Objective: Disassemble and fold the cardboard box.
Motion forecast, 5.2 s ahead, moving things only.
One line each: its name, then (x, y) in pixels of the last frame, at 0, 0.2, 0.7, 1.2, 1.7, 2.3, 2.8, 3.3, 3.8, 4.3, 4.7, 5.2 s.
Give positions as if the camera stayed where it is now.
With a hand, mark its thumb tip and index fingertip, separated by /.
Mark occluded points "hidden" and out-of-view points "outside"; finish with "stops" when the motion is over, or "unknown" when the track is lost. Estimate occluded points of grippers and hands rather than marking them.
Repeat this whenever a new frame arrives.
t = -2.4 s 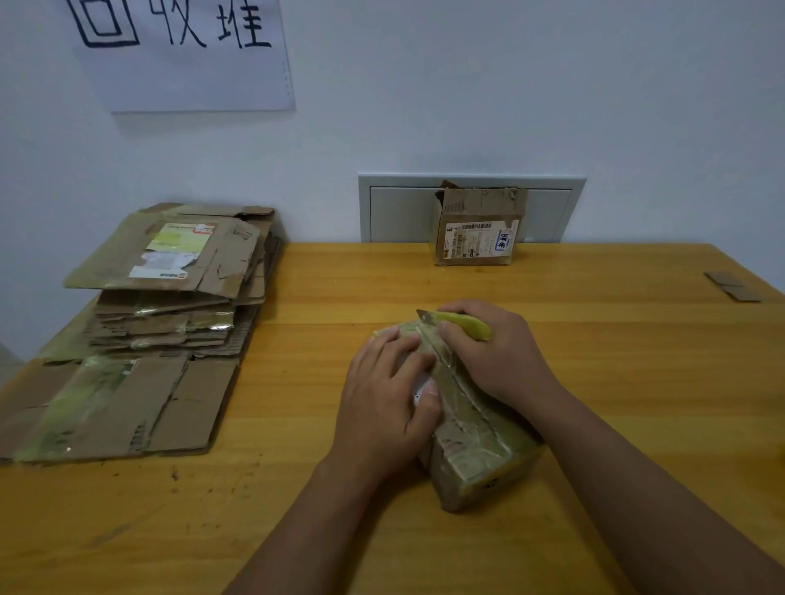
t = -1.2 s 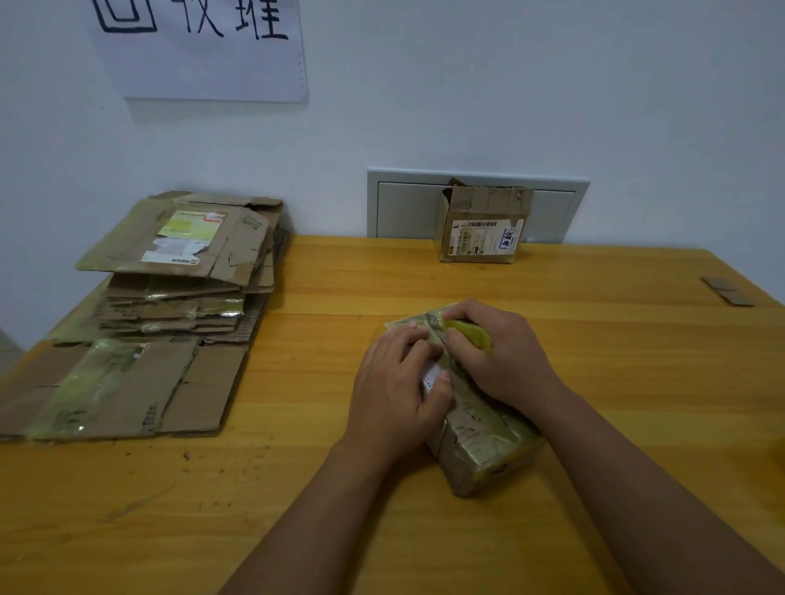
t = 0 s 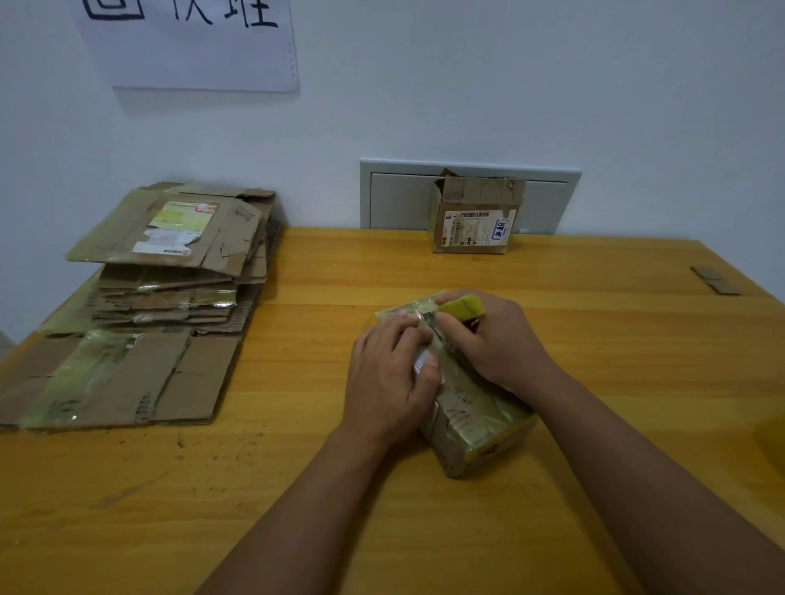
taped brown cardboard box: (456, 384) (456, 384) (452, 381) (450, 378) (450, 379) (457, 378) (461, 379) (463, 383) (466, 394) stops
yellow-green utility knife: (457, 309) (459, 321) (488, 341) (527, 369) (535, 373) (564, 428) (651, 476) (579, 466) (682, 452) (620, 414) (607, 402) (600, 391)
left hand: (429, 351)/(427, 337) (426, 353)/(427, 336) (425, 353)/(427, 339) (431, 353)/(428, 335) (468, 388)/(461, 367) (467, 385)/(464, 363) (465, 385)/(463, 360) (501, 382)/(498, 339) (524, 390)/(534, 356) (522, 392)/(522, 359) stops
right hand: (440, 313)/(433, 307) (442, 322)/(435, 322) (466, 344)/(455, 344) (500, 370)/(487, 377) (506, 377)/(497, 385) (545, 426)/(524, 409) (623, 456)/(598, 432) (560, 459)/(556, 413) (656, 435)/(638, 412) (614, 405)/(603, 397) (597, 392)/(592, 388) (592, 381)/(588, 377)

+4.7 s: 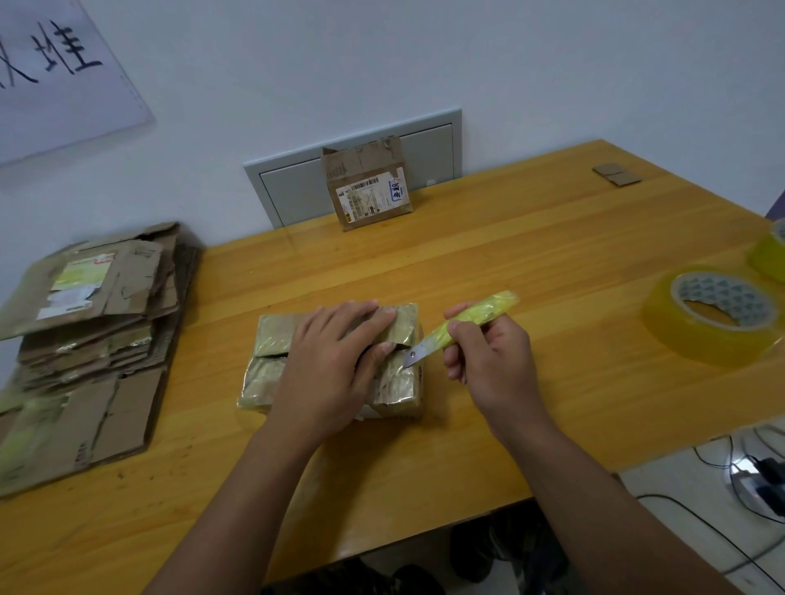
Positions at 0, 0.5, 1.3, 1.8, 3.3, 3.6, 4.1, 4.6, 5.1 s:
yellow-green utility knife: (461, 328) (453, 320) (482, 286) (456, 340) (470, 341) (460, 338) (458, 333) (469, 357) (483, 361)
left hand: (383, 341)/(388, 312) (384, 342)/(386, 313) (386, 325)/(378, 307) (395, 342)/(380, 336) (419, 379)/(393, 334) (417, 379)/(393, 335) (418, 378)/(394, 337) (418, 377)/(397, 323) (420, 383)/(397, 323)
right hand: (453, 321)/(444, 319) (447, 313)/(436, 311) (478, 280)/(470, 275) (441, 342)/(431, 304) (464, 342)/(455, 326) (458, 339)/(446, 325) (459, 335)/(444, 323) (461, 357)/(444, 351) (482, 359)/(465, 352)

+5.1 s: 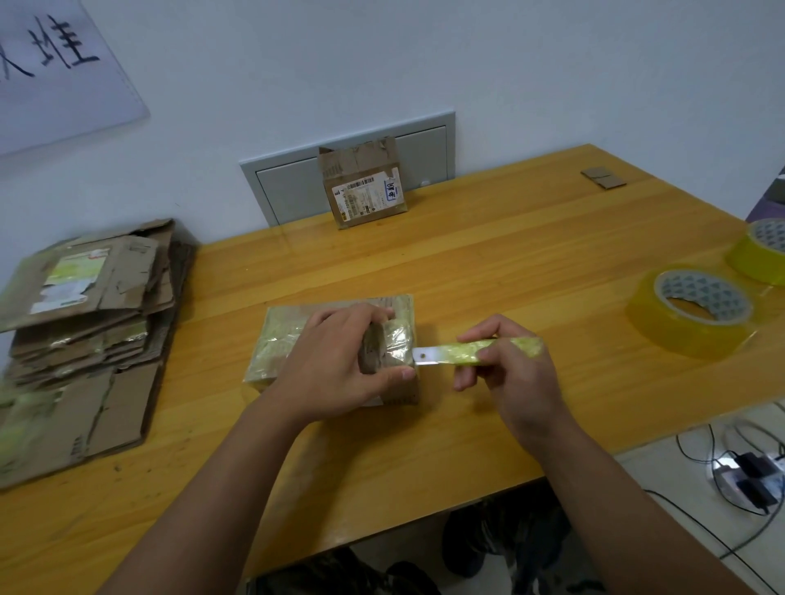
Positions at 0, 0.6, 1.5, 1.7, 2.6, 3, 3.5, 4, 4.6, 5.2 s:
taped brown cardboard box: (335, 351) (382, 331) (360, 335) (357, 337) (351, 339) (349, 338) (349, 338) (347, 338) (348, 334) (350, 325)
yellow-green utility knife: (476, 352) (447, 305) (449, 319) (452, 325) (485, 303) (465, 301) (466, 293) (468, 287) stops
left hand: (416, 372)/(393, 316) (391, 378)/(392, 311) (364, 316)/(403, 290) (365, 318)/(397, 284) (396, 313)/(405, 294) (391, 312)/(409, 292) (391, 298)/(406, 291) (385, 300)/(377, 267) (410, 308)/(405, 277) (416, 373)/(391, 330)
right hand: (475, 350)/(459, 343) (428, 309)/(423, 290) (408, 344)/(434, 301) (410, 338)/(437, 298) (464, 295)/(455, 296) (457, 289)/(449, 295) (451, 278)/(443, 308) (464, 273)/(460, 288) (469, 267)/(459, 276) (463, 272)/(450, 295)

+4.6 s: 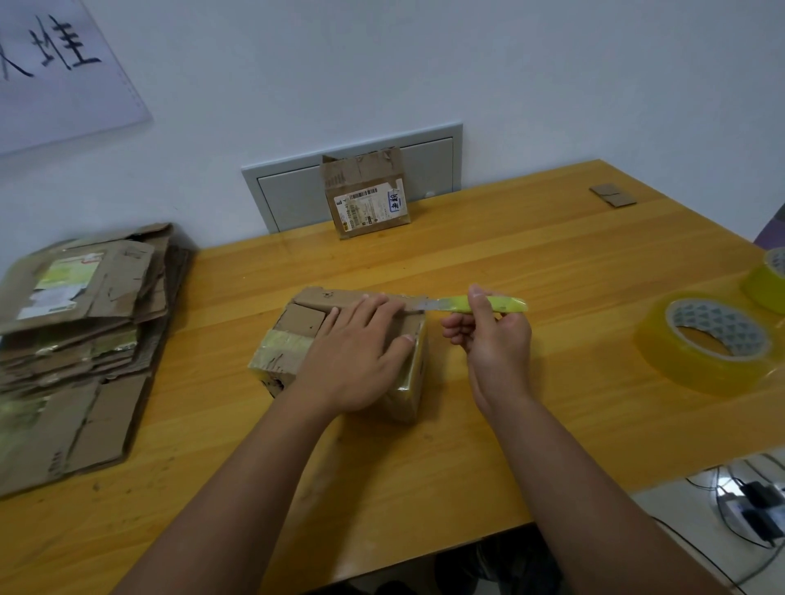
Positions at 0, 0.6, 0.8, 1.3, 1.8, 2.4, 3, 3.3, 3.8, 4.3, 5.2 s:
taped brown cardboard box: (343, 355) (345, 347) (342, 347) (340, 347) (339, 346) (339, 348) (336, 348) (337, 346) (340, 343) (330, 337) (335, 334)
yellow-green utility knife: (469, 304) (467, 306) (480, 321) (464, 351) (462, 366) (471, 386) (439, 355) (414, 366) (434, 350) (448, 380) hidden
left hand: (409, 330)/(405, 296) (412, 403)/(388, 352) (412, 400)/(387, 347) (416, 395)/(388, 335) (413, 395)/(391, 330) (416, 393)/(383, 332) (405, 377)/(364, 342) (377, 409)/(359, 371) (369, 375)/(367, 375) (381, 356)/(371, 360) (316, 339)/(260, 302)
right hand: (472, 289)/(462, 297) (466, 294)/(451, 316) (470, 305)/(468, 311) (459, 347)/(451, 336) (450, 360)/(443, 354) (470, 380)/(457, 374) (427, 343)/(417, 317) (413, 361)/(406, 326) (436, 337)/(445, 303) (430, 388)/(451, 356) (355, 332)/(390, 288)

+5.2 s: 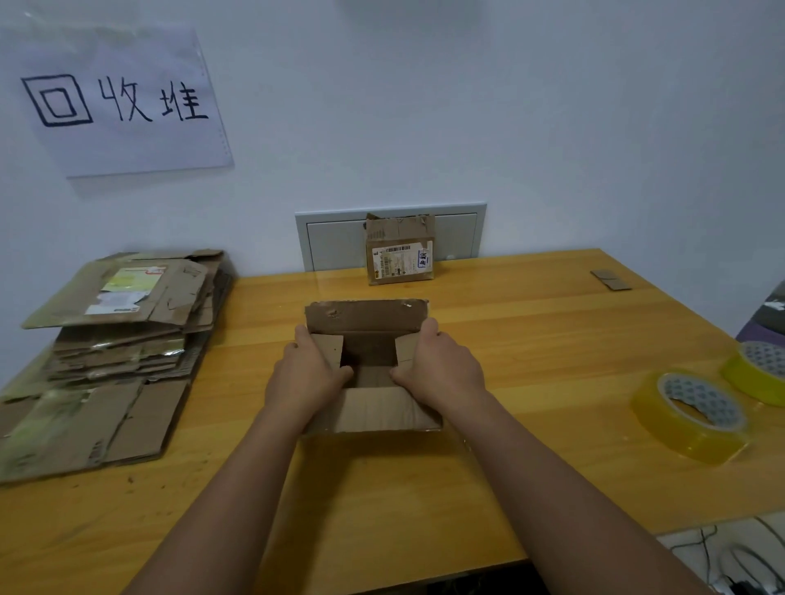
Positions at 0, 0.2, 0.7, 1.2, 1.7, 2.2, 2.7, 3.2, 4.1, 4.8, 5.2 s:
taped brown cardboard box: (370, 366) (356, 362) (349, 380) (338, 349) (350, 358) (343, 369) (323, 350) (341, 394) (338, 422) (338, 424) (342, 410)
left hand: (352, 368)/(306, 329) (323, 348)/(294, 308) (281, 406)/(286, 359) (257, 339)/(260, 324) (277, 360)/(275, 349) (330, 377)/(265, 318) (273, 370)/(231, 300) (271, 399)/(284, 393) (322, 402)/(309, 371) (352, 426)/(312, 385) (327, 388)/(310, 374)
right hand: (390, 366)/(424, 331) (397, 334)/(421, 300) (419, 368)/(411, 338) (414, 326)/(409, 295) (428, 332)/(414, 347) (388, 396)/(407, 354) (373, 358)/(390, 314) (416, 373)/(426, 383) (333, 415)/(334, 376) (362, 406)/(370, 369) (379, 435)/(393, 431)

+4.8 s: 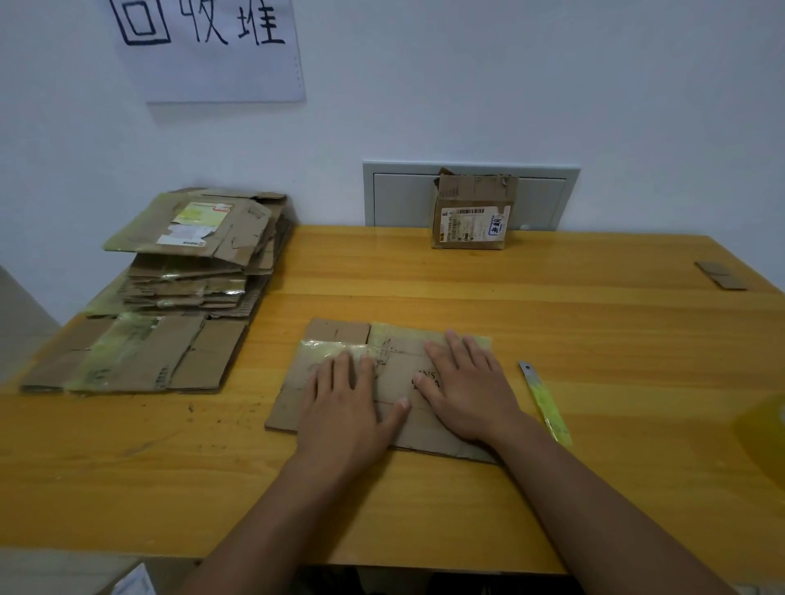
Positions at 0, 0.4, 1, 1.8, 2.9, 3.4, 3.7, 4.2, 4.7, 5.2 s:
taped brown cardboard box: (390, 390) (396, 376) (407, 365) (412, 363) (335, 282) (234, 238) (181, 184) (201, 231) stops
left hand: (407, 395)/(368, 346) (383, 351)/(365, 334) (399, 348)/(391, 312) (404, 348)/(393, 316) (301, 340)/(292, 319) (196, 321)/(174, 269) (127, 250)/(126, 201) (151, 256)/(158, 253) (217, 254)/(214, 238) (228, 255)/(227, 239)
right hand: (417, 375)/(427, 338) (436, 411)/(447, 407) (413, 339)/(418, 312) (448, 354)/(450, 361) (388, 356)/(405, 293) (283, 313)/(293, 269) (226, 261)/(234, 203) (219, 281)/(229, 250) (225, 283)/(236, 245) (284, 300)/(305, 279)

